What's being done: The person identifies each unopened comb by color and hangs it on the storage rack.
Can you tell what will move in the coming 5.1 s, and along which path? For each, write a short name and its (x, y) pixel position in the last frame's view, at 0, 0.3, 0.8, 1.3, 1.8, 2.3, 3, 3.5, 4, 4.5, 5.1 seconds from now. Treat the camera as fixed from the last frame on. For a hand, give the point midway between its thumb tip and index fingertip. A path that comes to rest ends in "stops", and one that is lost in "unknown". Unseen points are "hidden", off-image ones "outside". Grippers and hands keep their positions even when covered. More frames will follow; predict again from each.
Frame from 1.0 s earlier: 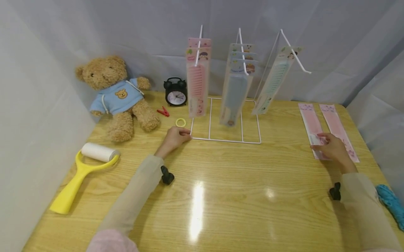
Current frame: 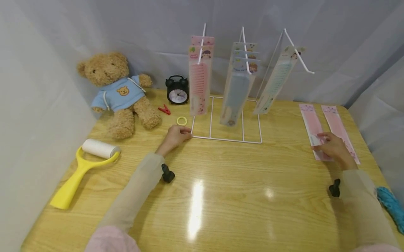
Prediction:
pink comb in plastic packaging: (315, 132) (316, 132) (317, 132) (317, 133) (320, 127) (309, 126) (316, 123) (288, 123) (253, 119) (215, 113) (203, 108)
right hand: (306, 141) (306, 141) (310, 139) (313, 138) (310, 139) (297, 141) (294, 146) (273, 149) (246, 143) (216, 136) (207, 131)

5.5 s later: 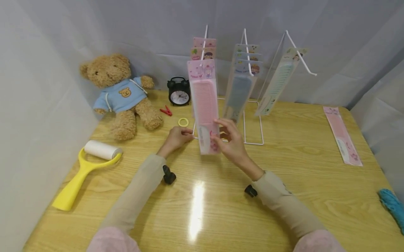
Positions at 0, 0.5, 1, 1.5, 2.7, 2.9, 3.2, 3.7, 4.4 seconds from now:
pink comb in plastic packaging: (205, 108) (205, 101) (204, 96) (202, 92) stops
right hand: (208, 129) (207, 121) (204, 118) (204, 117) (228, 127) (242, 128) (265, 129) (296, 133) (328, 140)

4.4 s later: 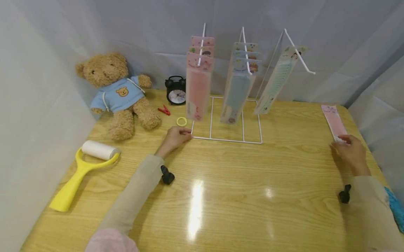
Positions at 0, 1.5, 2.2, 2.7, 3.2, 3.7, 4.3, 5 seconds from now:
pink comb in plastic packaging: (340, 132) (342, 135) (329, 139) (313, 139) (292, 139) (278, 138) (242, 134) (207, 113)
right hand: (326, 138) (330, 143) (322, 142) (307, 143) (286, 149) (273, 154) (242, 152) (210, 133)

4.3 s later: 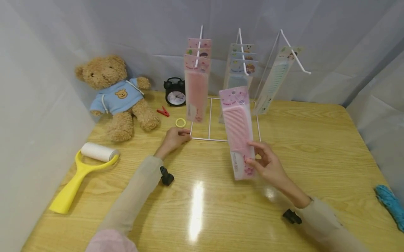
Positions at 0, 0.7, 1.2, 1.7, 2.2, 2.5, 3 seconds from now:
pink comb in plastic packaging: (239, 134) (204, 113) (202, 111) (200, 105) (197, 100) (197, 98) (196, 95)
right hand: (240, 152) (208, 133) (206, 130) (202, 124) (199, 123) (200, 123) (205, 128)

